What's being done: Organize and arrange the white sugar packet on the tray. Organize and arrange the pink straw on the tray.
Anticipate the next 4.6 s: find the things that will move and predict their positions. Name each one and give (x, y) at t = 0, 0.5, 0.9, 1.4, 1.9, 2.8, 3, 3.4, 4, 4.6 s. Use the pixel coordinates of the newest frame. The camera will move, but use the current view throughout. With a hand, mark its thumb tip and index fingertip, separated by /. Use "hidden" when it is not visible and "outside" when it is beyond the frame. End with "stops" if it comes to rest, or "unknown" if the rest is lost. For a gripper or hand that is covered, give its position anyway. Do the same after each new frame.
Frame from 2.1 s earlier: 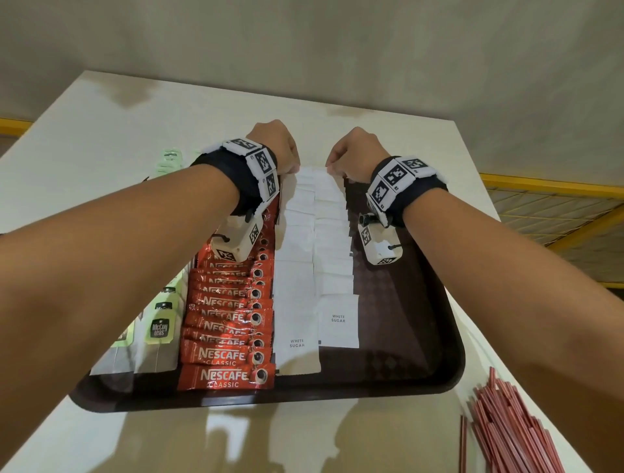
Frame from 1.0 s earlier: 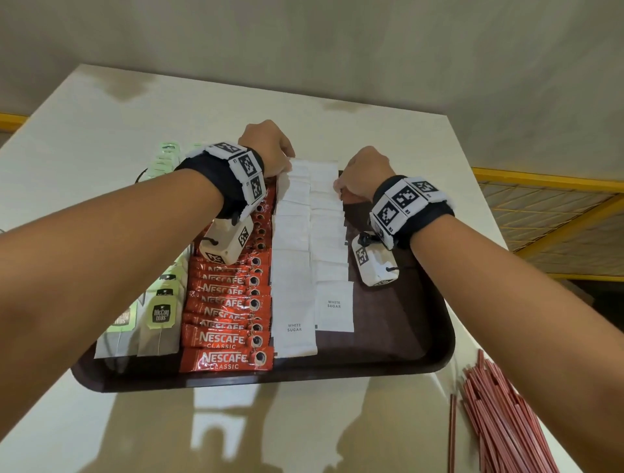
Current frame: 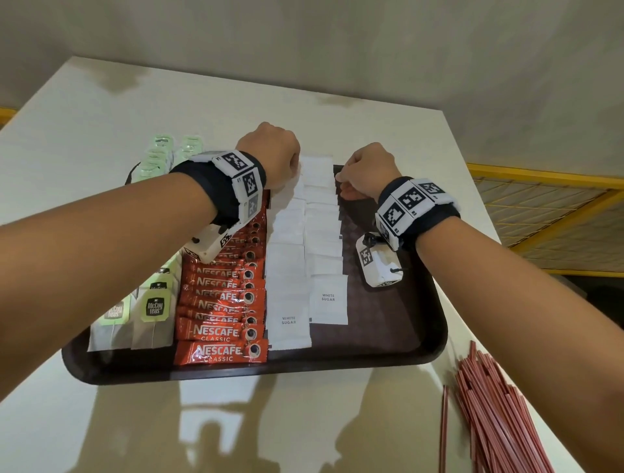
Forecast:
bundle of pink straws: (497, 413) (497, 413) (497, 413) (497, 413) (497, 413) (497, 413) (497, 413) (497, 413) (487, 411) (464, 404)
left hand: (285, 161)/(291, 169) (274, 190)/(270, 191) (268, 192)/(271, 193) (285, 191)/(286, 194) (285, 186)/(282, 184) (90, 413)/(97, 380) (133, 418)/(137, 416) (137, 387)/(161, 353) outside/(269, 427) outside
right hand: (337, 179)/(343, 179) (340, 203)/(346, 199) (345, 202)/(342, 201) (338, 201)/(335, 201) (340, 195)/(341, 196) (324, 305)/(325, 280) (323, 310)/(326, 276) (374, 370)/(358, 355) (430, 447)/(517, 410) (454, 444)/(456, 423)

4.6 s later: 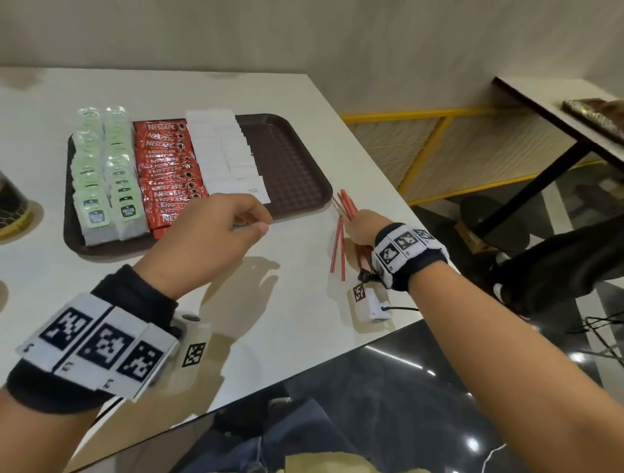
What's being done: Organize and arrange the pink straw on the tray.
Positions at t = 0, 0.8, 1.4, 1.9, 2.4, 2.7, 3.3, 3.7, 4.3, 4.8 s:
bundle of pink straws: (355, 226) (227, 255) (235, 280) (257, 279) (259, 296) (237, 294) (234, 288) (247, 291) (245, 319) (240, 295)
left hand: (266, 221)/(274, 222) (261, 242)/(255, 246) (265, 258)/(253, 291) (276, 263)/(275, 293) (273, 283)/(271, 307) (266, 263)/(259, 274) (259, 277)/(255, 288) (262, 277)/(269, 283) (258, 298)/(266, 317) (264, 293)/(265, 295)
right hand: (347, 233)/(350, 231) (224, 270)/(210, 259) (295, 290)/(282, 261) (331, 232)/(330, 231) (317, 256)/(317, 253) (266, 276)/(262, 294) (272, 304)/(247, 305) (275, 275)/(266, 232) (232, 344)/(214, 275) (246, 310)/(239, 235)

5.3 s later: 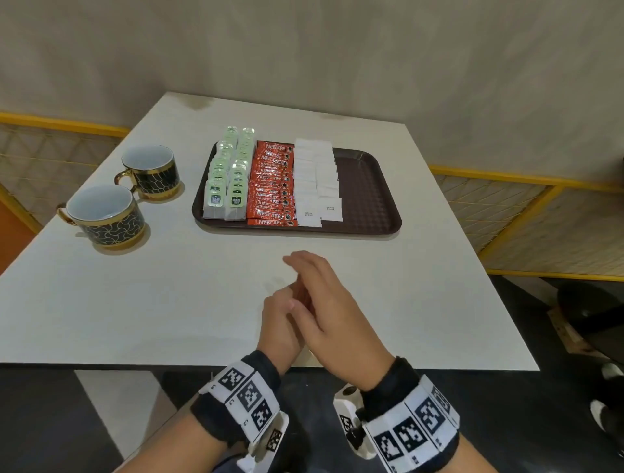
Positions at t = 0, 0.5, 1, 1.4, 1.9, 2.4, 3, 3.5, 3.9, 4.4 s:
bundle of pink straws: (311, 246) (323, 218) (377, 167) (370, 181) (363, 183) (359, 181) (359, 181) (363, 183) stops
left hand: (309, 300)/(322, 296) (327, 259)/(327, 250) (282, 234)/(298, 214) (261, 270)/(286, 239) (260, 275)/(284, 236) (260, 275)/(282, 240) (263, 271)/(285, 235) stops
right hand: (289, 297)/(282, 253) (304, 209)/(300, 229) (363, 156)/(369, 165) (361, 176)/(367, 180) (357, 183)/(370, 171) (360, 200)/(348, 184) (359, 208)/(350, 189) (353, 172)/(350, 166) (364, 164)/(350, 164) (368, 164)/(361, 166)

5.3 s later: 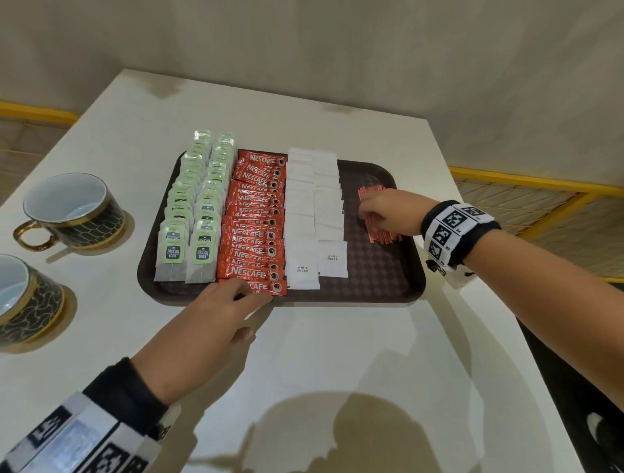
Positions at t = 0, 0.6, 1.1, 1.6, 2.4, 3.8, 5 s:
white sugar packets: (314, 214) (314, 214) (313, 214) (311, 215) (308, 245) stops
left hand: (245, 340)/(271, 301) (255, 325)/(274, 291) (258, 327)/(277, 294) (246, 320)/(265, 285) (229, 282)/(240, 245) (210, 281)/(219, 242) (208, 329)/(224, 280)
right hand: (376, 220)/(361, 218) (381, 250)/(367, 226) (336, 263)/(327, 234) (319, 261)/(314, 232) (265, 162)/(266, 164) (263, 169)/(260, 172) (211, 251)/(212, 232)

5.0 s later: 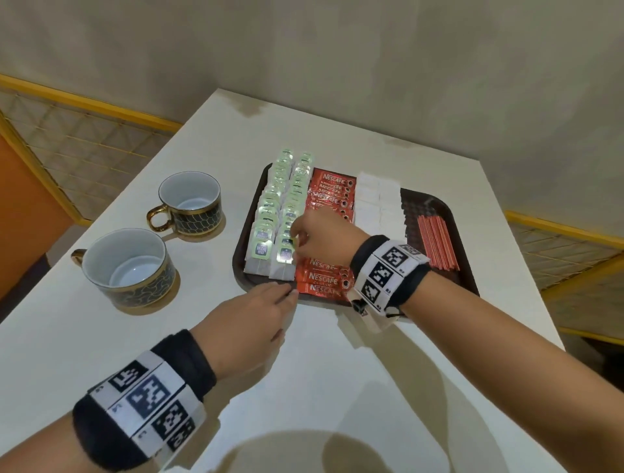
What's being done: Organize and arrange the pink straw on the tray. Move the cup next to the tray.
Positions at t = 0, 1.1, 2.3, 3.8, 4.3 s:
brown plastic tray: (354, 236) (354, 236) (354, 236) (358, 234) (376, 178)
white sugar packets: (379, 215) (379, 215) (375, 237) (394, 174) (394, 174)
left hand: (293, 321)/(307, 280) (288, 331)/(301, 285) (285, 346)/(291, 312) (282, 276)/(292, 276) (326, 207)/(323, 199)
right hand: (294, 253)/(294, 236) (385, 240)/(371, 233) (369, 183)/(354, 180) (444, 309)/(435, 303) (450, 233)/(436, 231)

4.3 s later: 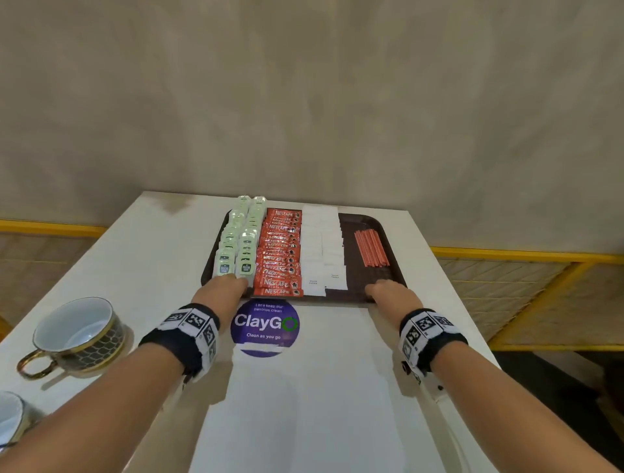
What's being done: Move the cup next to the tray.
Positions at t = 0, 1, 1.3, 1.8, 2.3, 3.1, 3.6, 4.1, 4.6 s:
wide black and gold cup: (10, 421) (10, 421) (10, 421) outside outside (125, 230) (156, 210) stops
small black and gold cup: (81, 335) (81, 335) (81, 335) (74, 336) (82, 329) (166, 236) (193, 215) (205, 210) (206, 210)
left hand: (248, 298)/(246, 289) (178, 403)/(189, 397) outside outside outside (114, 238)/(116, 255) (143, 216)/(151, 230) stops
right hand: (381, 298)/(370, 297) (217, 361)/(214, 339) (61, 424)/(30, 410) (12, 405)/(13, 372) (88, 360)/(71, 377) (165, 246)/(158, 259) (185, 224)/(181, 234) (197, 218)/(199, 228) (199, 218)/(202, 228)

